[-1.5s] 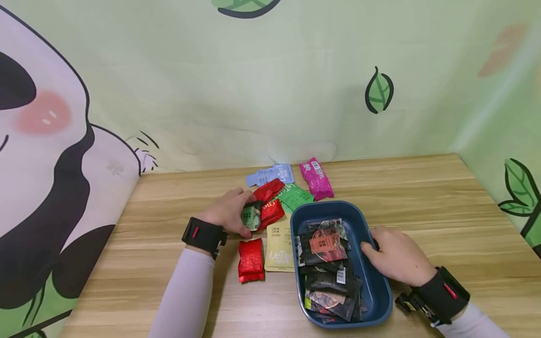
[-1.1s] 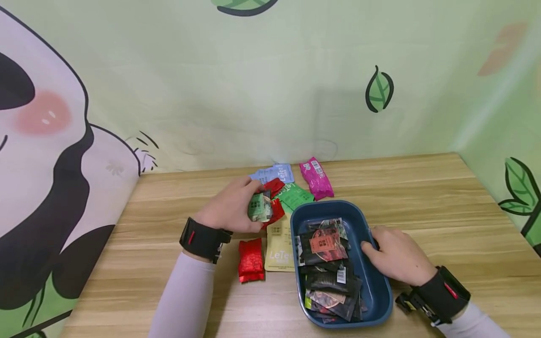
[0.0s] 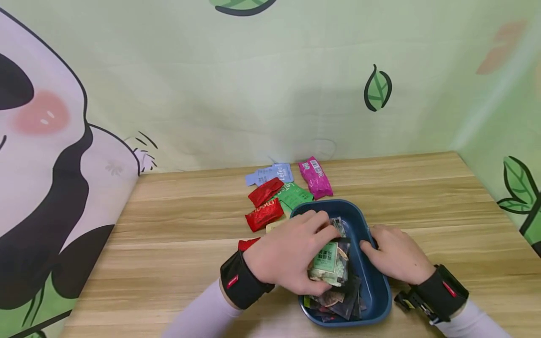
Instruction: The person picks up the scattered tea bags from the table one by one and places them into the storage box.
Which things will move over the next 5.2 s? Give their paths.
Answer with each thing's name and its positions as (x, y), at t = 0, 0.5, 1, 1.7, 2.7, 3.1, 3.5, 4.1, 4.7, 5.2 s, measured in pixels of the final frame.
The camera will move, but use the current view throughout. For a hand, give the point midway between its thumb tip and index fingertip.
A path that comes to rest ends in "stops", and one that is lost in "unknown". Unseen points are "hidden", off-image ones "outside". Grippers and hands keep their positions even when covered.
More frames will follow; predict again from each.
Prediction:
black tea bag with green label: (329, 262) (331, 296) stops
red tea bag: (247, 244) (247, 244) (247, 244) (247, 244) (249, 264) (281, 258) (318, 242) (310, 234) stops
red tea bag: (265, 215) (265, 215) (265, 215) (265, 215) (265, 215) (265, 215) (265, 215) (265, 215) (265, 215) (252, 222)
left hand: (326, 252) (340, 263) (309, 244) (266, 250) (256, 260) (285, 251) (317, 237) (314, 223) (267, 211) (257, 217)

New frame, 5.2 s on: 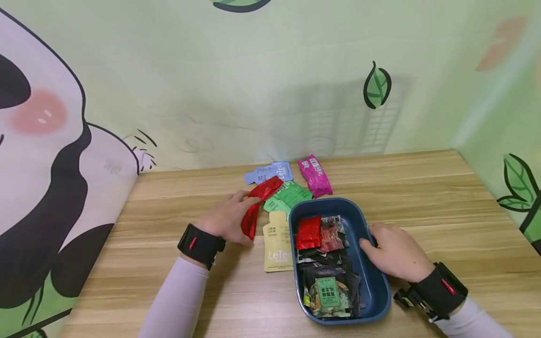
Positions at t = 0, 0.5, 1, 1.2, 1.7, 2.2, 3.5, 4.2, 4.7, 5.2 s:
red tea bag: (250, 221) (251, 221) (288, 222) (307, 223) (333, 224) (342, 231) stops
red tea bag: (266, 189) (266, 189) (266, 189) (266, 189) (266, 189) (266, 189) (271, 189) (282, 186) (318, 200) (327, 217)
left hand: (257, 216) (256, 219) (292, 217) (310, 217) (336, 219) (333, 216) (266, 189) (273, 188) (304, 200) (330, 215)

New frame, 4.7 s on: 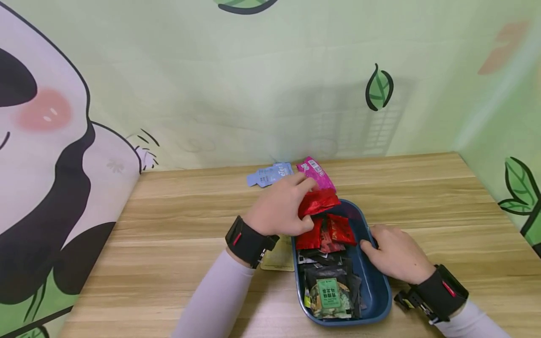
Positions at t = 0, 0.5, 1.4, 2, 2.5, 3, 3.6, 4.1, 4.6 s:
red tea bag: (320, 201) (327, 217) stops
pink tea bag: (315, 175) (315, 175) (315, 175) (323, 184) (321, 184) (331, 191) (346, 255) (342, 259) (342, 259)
left hand: (305, 201) (332, 215) (314, 175) (317, 177) (310, 180) (317, 193) (337, 250) (323, 224) (282, 180)

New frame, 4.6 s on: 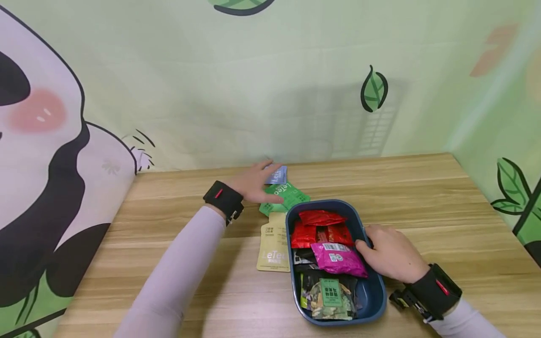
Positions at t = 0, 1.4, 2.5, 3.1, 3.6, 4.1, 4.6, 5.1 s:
light blue tea sachet: (277, 175) (265, 186) (315, 202) (324, 230) stops
left hand: (279, 181) (256, 189) (299, 205) (324, 221) (296, 190) (278, 183) (284, 197) (279, 203)

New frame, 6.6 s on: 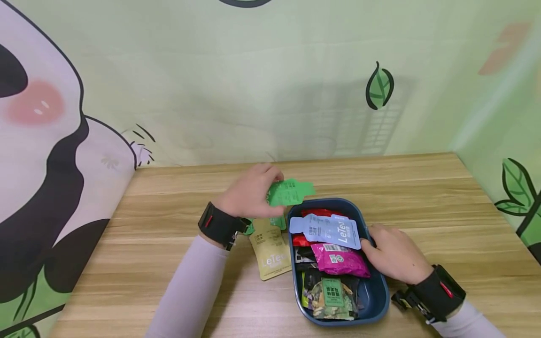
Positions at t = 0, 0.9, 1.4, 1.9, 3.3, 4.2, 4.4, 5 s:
green tea sachet: (289, 192) (341, 222) (335, 229) stops
yellow tea sachet: (270, 249) (270, 249) (270, 249) (270, 249) (280, 256) (263, 231) (266, 233) (327, 265)
left hand: (281, 193) (329, 218) (316, 211) (273, 208) (275, 240) (259, 221) (262, 221) (321, 246)

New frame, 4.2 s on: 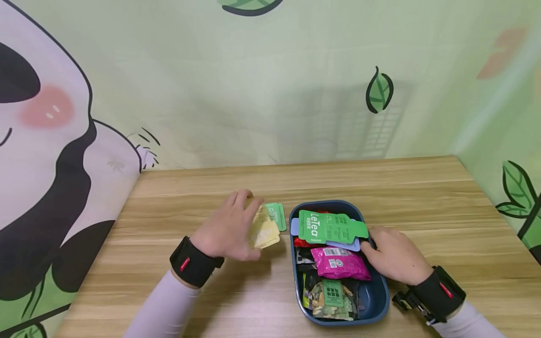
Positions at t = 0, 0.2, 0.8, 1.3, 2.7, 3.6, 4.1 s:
yellow tea sachet: (265, 229) (267, 230) (324, 258) (360, 293) stops
light green tea sachet: (276, 215) (276, 215) (276, 215) (276, 215) (269, 217) (270, 205) (324, 216)
left hand: (260, 222) (264, 222) (322, 246) (349, 258) (272, 211) (267, 204) (315, 213)

